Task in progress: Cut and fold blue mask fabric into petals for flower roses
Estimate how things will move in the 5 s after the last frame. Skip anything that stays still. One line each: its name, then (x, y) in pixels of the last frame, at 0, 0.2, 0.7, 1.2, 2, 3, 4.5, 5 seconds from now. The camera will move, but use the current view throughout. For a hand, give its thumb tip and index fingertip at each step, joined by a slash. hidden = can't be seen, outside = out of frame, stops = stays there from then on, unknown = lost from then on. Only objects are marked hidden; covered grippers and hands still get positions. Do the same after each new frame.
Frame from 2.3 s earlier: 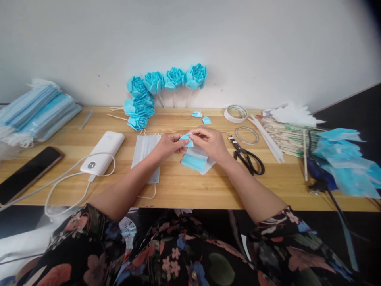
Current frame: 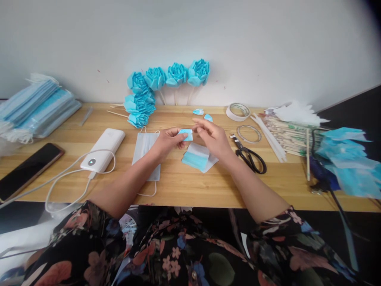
right hand: (198, 129)/(190, 122) (195, 127)/(192, 134) (191, 132)/(196, 139) (189, 136)/(191, 137) (189, 135)/(194, 138) (204, 123)/(200, 127) (231, 142)/(227, 140) (225, 151)/(222, 150)

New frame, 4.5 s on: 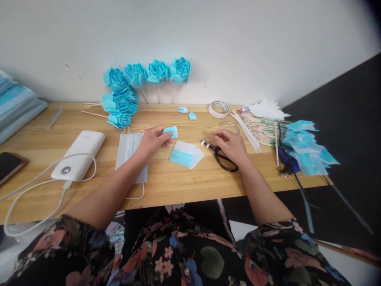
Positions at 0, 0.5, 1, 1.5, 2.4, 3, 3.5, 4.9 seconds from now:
right hand: (214, 138)/(211, 136) (209, 146)/(207, 145) (214, 145)/(210, 146) (203, 133)/(199, 134) (183, 136)/(177, 135) (182, 137)/(175, 137) (181, 137)/(176, 137) (181, 136)/(176, 126)

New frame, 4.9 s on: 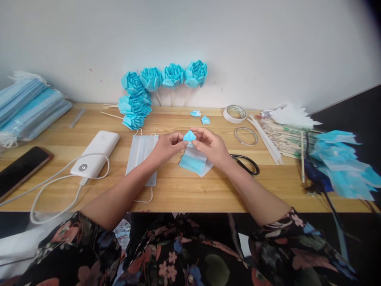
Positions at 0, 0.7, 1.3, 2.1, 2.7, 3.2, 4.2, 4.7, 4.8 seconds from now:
right hand: (192, 142)/(189, 131) (226, 145)/(221, 143) (219, 148)/(217, 149) (201, 133)/(196, 135) (198, 139)/(194, 141) (196, 140)/(192, 142) (193, 143)/(189, 130) (198, 135)/(192, 129) (194, 139)/(191, 128)

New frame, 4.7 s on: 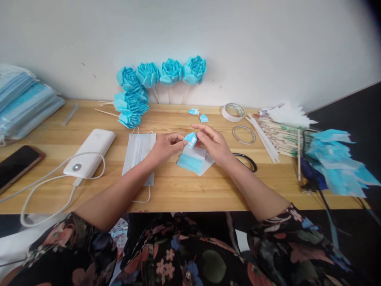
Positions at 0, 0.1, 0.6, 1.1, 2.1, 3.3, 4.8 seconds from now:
small blue fabric petal: (191, 139) (191, 140) (194, 142) (190, 137) (191, 141) (188, 136) (163, 126)
left hand: (191, 143)/(185, 146) (192, 144)/(185, 147) (189, 145)/(185, 151) (187, 139)/(182, 145) (189, 142)/(182, 148) (189, 137)/(182, 141) (169, 133)/(173, 132)
right hand: (196, 133)/(190, 127) (192, 138)/(189, 126) (189, 144)/(186, 129) (196, 134)/(189, 127) (196, 134)/(190, 128) (192, 138)/(187, 129) (196, 143)/(196, 147)

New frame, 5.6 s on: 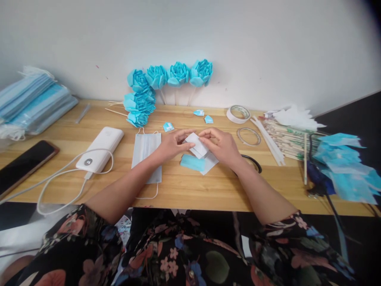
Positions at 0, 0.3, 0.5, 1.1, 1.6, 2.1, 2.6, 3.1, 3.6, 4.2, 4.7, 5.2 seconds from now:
white and blue mask fabric piece: (196, 145) (199, 145) (196, 146) (189, 134) (190, 135) (190, 132) (192, 132) (191, 133) (192, 134) (197, 132) (197, 141) (197, 142)
left hand: (196, 145)/(197, 133) (197, 149)/(192, 151) (199, 152)/(198, 150) (188, 130)/(190, 133) (190, 131)/(191, 134) (190, 132)/(189, 134) (194, 137)/(191, 134) (196, 140)/(191, 128) (194, 140)/(192, 129) (198, 140)/(194, 139) (198, 143)/(191, 151) (197, 148)/(191, 154)
right hand: (200, 139)/(198, 138) (206, 135)/(199, 129) (203, 137)/(196, 130) (205, 137)/(196, 127) (198, 141)/(195, 143) (200, 138)/(201, 139) (200, 138)/(202, 139) (200, 138)/(203, 141) (197, 141)/(197, 121) (196, 143)/(197, 122) (198, 139)/(196, 127) (194, 144)/(193, 126)

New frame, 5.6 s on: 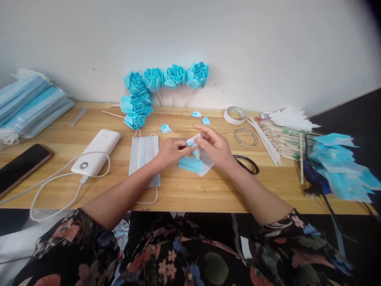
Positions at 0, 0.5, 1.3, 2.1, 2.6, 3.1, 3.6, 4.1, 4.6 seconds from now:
white and blue mask fabric piece: (194, 144) (184, 130) (188, 132) (187, 133) (187, 136) (189, 134) (192, 136) (195, 136) (193, 143)
left hand: (197, 148)/(189, 155) (187, 131)/(184, 139) (189, 134)/(187, 140) (191, 137)/(191, 139) (193, 138)/(193, 142) (194, 141)/(189, 147) (192, 141)/(184, 146) (194, 138)/(189, 145) (195, 142)/(188, 150)
right hand: (196, 139)/(192, 127) (202, 136)/(201, 119) (196, 140)/(186, 142) (192, 142)/(189, 142) (192, 141)/(196, 141) (193, 140)/(192, 129) (192, 142)/(190, 134) (191, 144)/(192, 138) (196, 137)/(196, 135)

